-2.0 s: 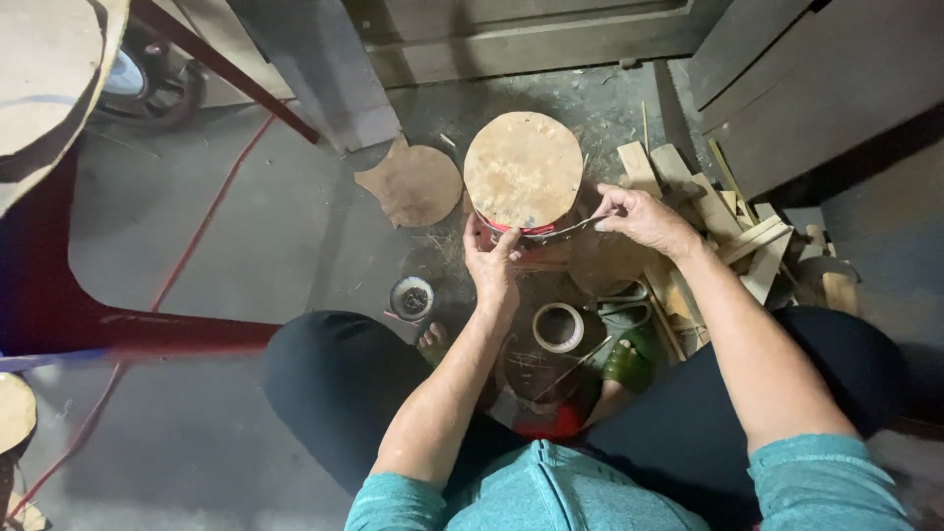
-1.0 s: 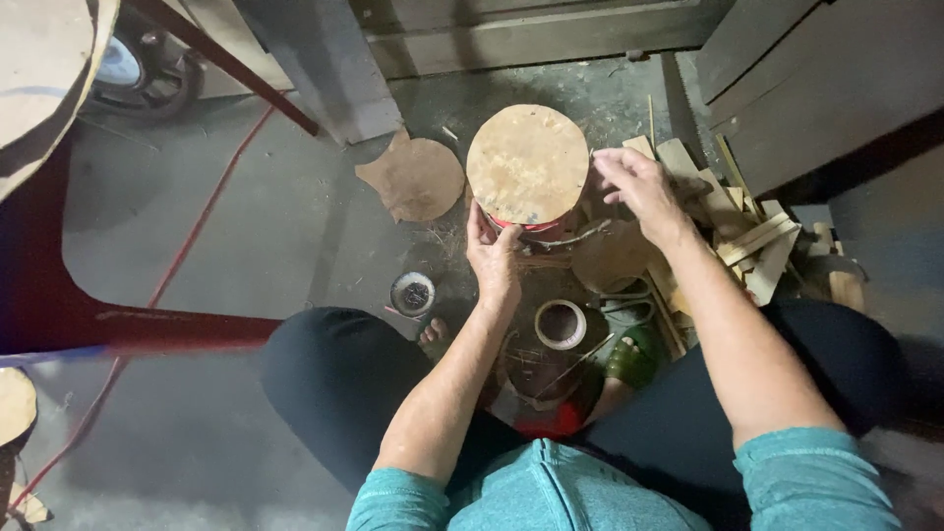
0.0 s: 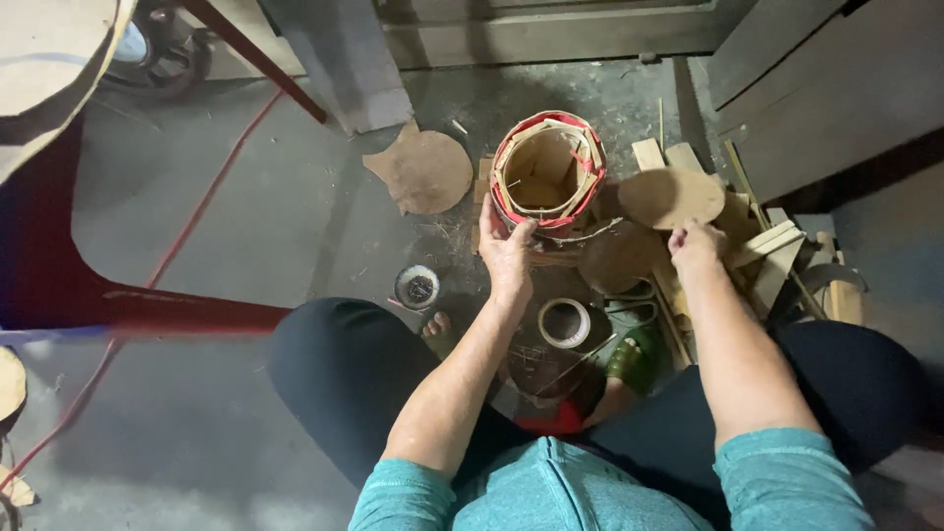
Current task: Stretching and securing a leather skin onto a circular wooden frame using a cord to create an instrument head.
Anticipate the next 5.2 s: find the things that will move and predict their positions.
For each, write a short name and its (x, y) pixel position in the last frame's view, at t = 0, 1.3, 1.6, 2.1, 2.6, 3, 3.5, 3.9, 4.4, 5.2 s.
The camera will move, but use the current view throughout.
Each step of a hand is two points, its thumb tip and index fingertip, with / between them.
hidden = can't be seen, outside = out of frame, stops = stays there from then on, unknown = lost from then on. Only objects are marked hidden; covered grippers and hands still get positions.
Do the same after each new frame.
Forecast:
round tan leather drum skin: (670, 198) (676, 221) stops
left hand: (533, 223)/(482, 194) (535, 224)/(485, 197) (529, 219)/(478, 202) (533, 218)/(486, 192) (532, 220)/(490, 191) (532, 218)/(489, 187) (560, 234)/(558, 196) (552, 215)/(553, 198) (557, 195)/(560, 193) (548, 206)/(566, 206)
right hand: (690, 217)/(700, 220) (558, 255)/(574, 232) (570, 253)/(581, 252) (589, 241)/(600, 239) (587, 236)/(591, 226) (584, 237)/(587, 227) (600, 231)/(579, 194) (600, 220)/(607, 154) (587, 246)/(600, 248) (604, 234)/(605, 237)

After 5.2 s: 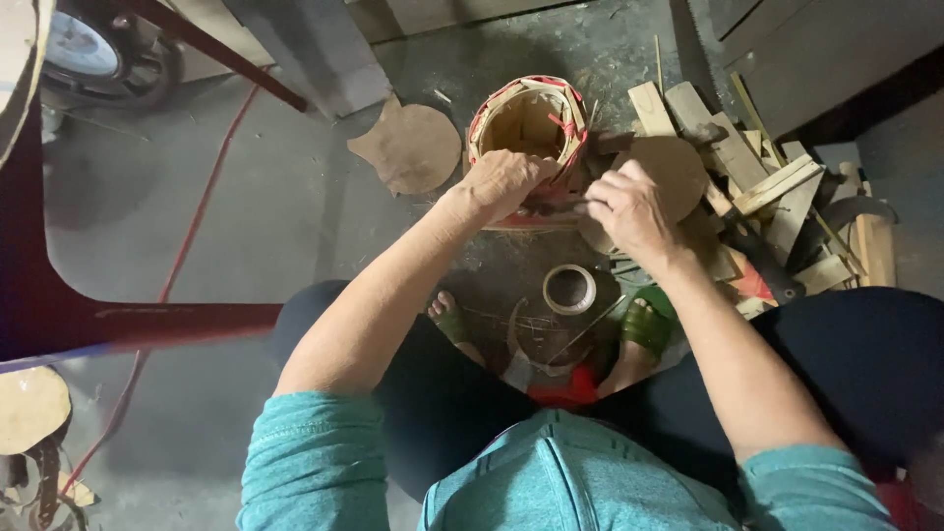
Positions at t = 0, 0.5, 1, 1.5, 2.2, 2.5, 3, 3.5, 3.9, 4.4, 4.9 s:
perforated rawhide strip: (552, 207) (560, 183) (569, 164) (562, 169) (523, 210) stops
left hand: (525, 180)/(544, 177) (529, 199)/(539, 185) (530, 202)/(538, 179) (530, 203)/(541, 176) (487, 116)/(459, 88) (477, 111)/(484, 97) (478, 116)/(483, 100) (477, 116)/(474, 99) stops
right hand: (588, 202)/(589, 205) (581, 173)/(583, 170) (578, 171)/(604, 109) (577, 137)/(573, 121) (555, 153)/(570, 130) (553, 149)/(571, 129) (563, 146)/(577, 124) (569, 145)/(582, 124) (566, 145)/(578, 124) (568, 148)/(582, 126) (571, 147)/(587, 124)

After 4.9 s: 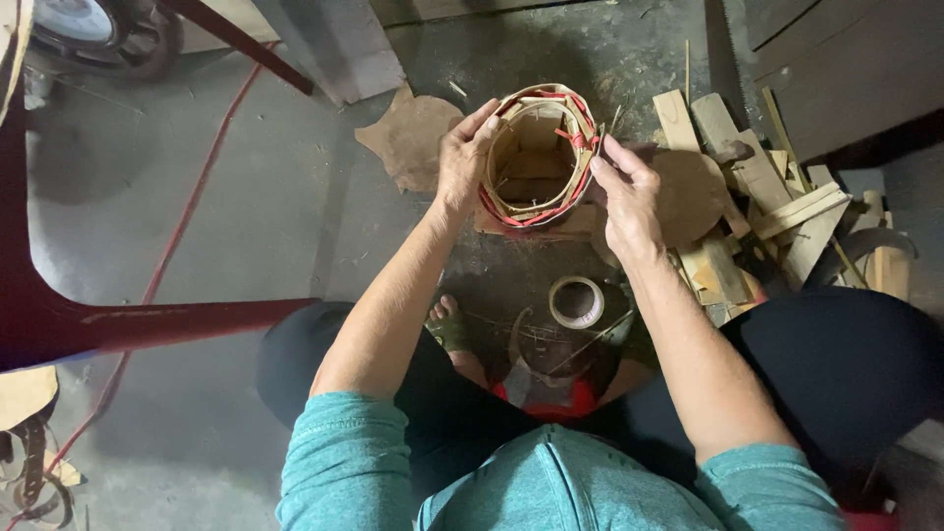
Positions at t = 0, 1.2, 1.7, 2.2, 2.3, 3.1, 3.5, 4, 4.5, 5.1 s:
perforated rawhide strip: (543, 220) (575, 195) (574, 186) (556, 201) (550, 204) (540, 210) (538, 210) (537, 202) (550, 198) (582, 170)
left hand: (499, 119)/(494, 99) (576, 160)/(591, 134) (573, 161)/(590, 137) (544, 145)/(543, 142) (502, 135)/(502, 116) (470, 144)/(482, 142) (468, 146)/(467, 145) (467, 115)/(464, 100) (459, 95)/(462, 78) (551, 190)/(571, 141)
right hand: (591, 156)/(608, 133) (598, 155)/(611, 139) (593, 143)/(608, 127) (599, 138)/(611, 131) (605, 143)/(610, 132) (594, 140)/(602, 130) (601, 141)/(609, 133) (611, 143)/(610, 132) (640, 134)/(630, 118) (680, 92)/(685, 89)

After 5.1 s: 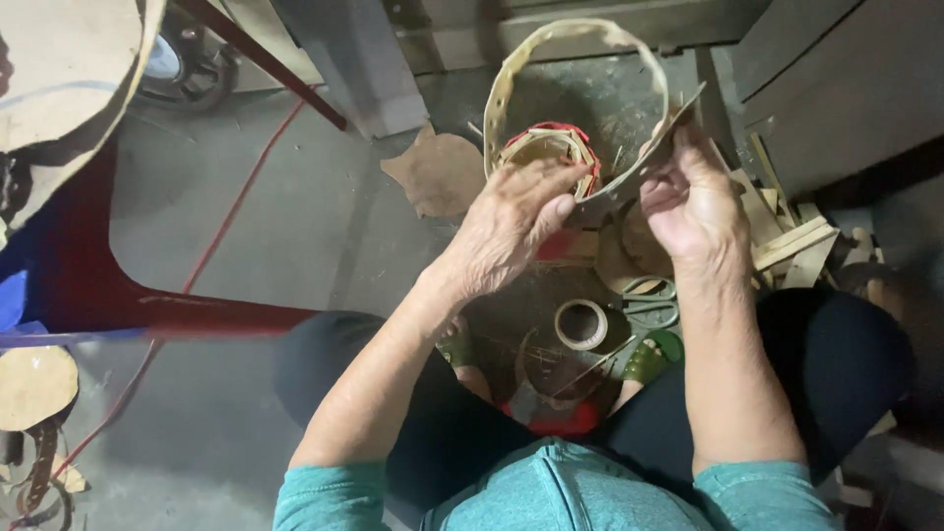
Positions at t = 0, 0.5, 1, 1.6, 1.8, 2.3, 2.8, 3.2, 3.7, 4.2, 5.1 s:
perforated rawhide strip: (597, 192) (569, 154) (529, 188) (513, 213) (512, 213) (493, 210) (486, 211) (506, 213) (402, 200) (406, 205) (403, 227)
left hand: (571, 204)/(590, 163) (571, 226)/(554, 245) (566, 287)/(531, 277) (545, 319)/(527, 312) (543, 320)/(520, 313) (488, 291)/(526, 310) (499, 293)/(509, 322) (513, 292)/(527, 308) (400, 238)/(438, 239) (418, 252)/(433, 233) (456, 265)/(451, 262)
right hand: (688, 127)/(692, 125) (646, 159)/(658, 146) (579, 207)/(594, 188) (577, 246)/(575, 224) (560, 243)/(568, 226) (523, 264)/(518, 244) (531, 249)/(524, 248) (529, 260)/(527, 264) (441, 321)/(454, 301) (471, 295)/(465, 301) (454, 243)/(461, 228)

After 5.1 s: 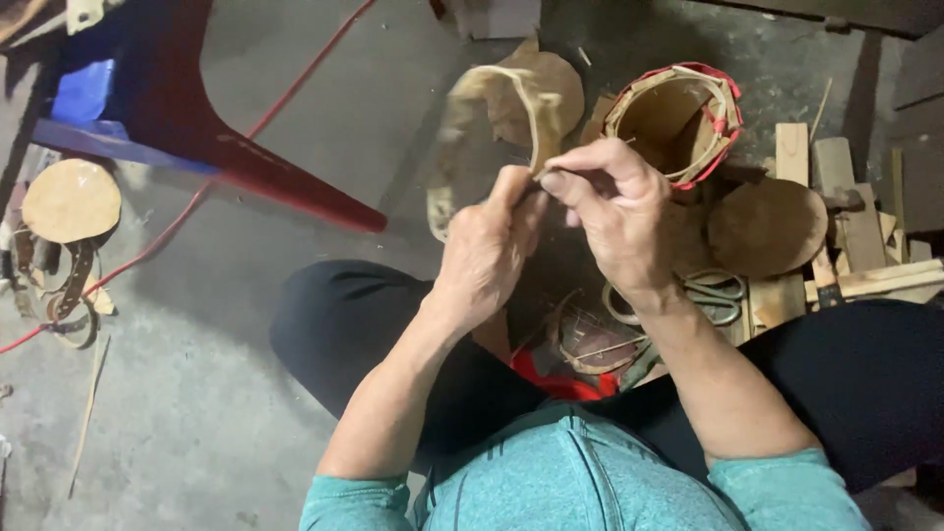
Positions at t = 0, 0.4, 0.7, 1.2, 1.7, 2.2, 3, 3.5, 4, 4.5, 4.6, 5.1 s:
perforated rawhide strip: (499, 148) (471, 105) (502, 130) (498, 130) (471, 119) (457, 109) (498, 110) (448, 104) (454, 103) (505, 122) (513, 124) (413, 72)
long thin red binding strip: hidden hidden hidden hidden hidden hidden (583, 334) (583, 334) (555, 301) (563, 316) (562, 311) (544, 280)
short bamboo sliver: hidden hidden hidden hidden (562, 310) (627, 275) (654, 262) (559, 312) hidden hidden hidden hidden
left hand: (547, 204)/(541, 199) (476, 152)/(499, 161) (497, 167)/(514, 177) (497, 170)/(513, 184) (376, 113)/(401, 132) (368, 105)/(393, 107) (479, 129)/(505, 141) (424, 123)/(447, 130) (420, 118)/(445, 129) (418, 113)/(444, 135) (426, 115)/(450, 135) (416, 127)/(453, 151)
right hand: (547, 179)/(558, 165) (544, 263)/(542, 258) (538, 311)/(540, 291) (545, 295)/(545, 294) (556, 293)/(555, 289) (645, 202)/(632, 198) (662, 203)/(652, 182) (569, 276)/(570, 265) (546, 298)/(554, 293) (553, 295)/(543, 290) (559, 296)/(550, 296) (581, 296)/(573, 295)

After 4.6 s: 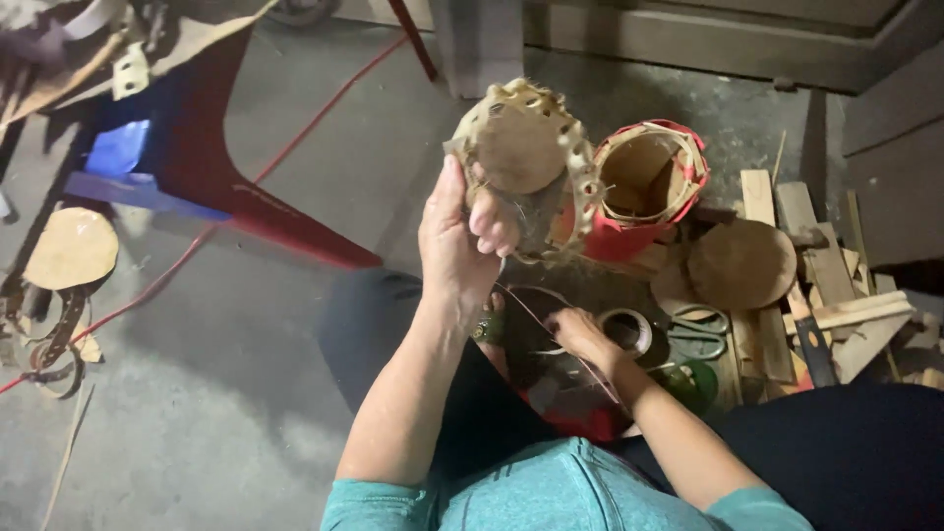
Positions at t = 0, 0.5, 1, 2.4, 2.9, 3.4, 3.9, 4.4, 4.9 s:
perforated rawhide strip: (524, 170) (437, 126) (444, 142) (591, 173) (584, 174) (558, 162) (537, 146) (563, 164) (549, 154)
long thin red binding strip: (565, 344) (547, 313) (569, 326) (736, 167) (735, 159) (688, 136) (613, 208) (596, 220) (576, 226)
left hand: (444, 162)/(466, 180) (439, 173)/(471, 194) (427, 174)/(471, 188) (597, 214)/(601, 261) (600, 227)/(602, 259) (576, 218)/(589, 235) (539, 203)/(555, 219) (564, 215)/(563, 212) (555, 200)/(557, 192)
right hand: (558, 330)/(548, 331) (579, 330)/(571, 329) (570, 330)/(570, 319) (622, 212)/(632, 203) (635, 200)/(631, 196) (695, 211)/(689, 179) (704, 257)/(679, 240) (690, 262)/(668, 240) (678, 258)/(652, 241)

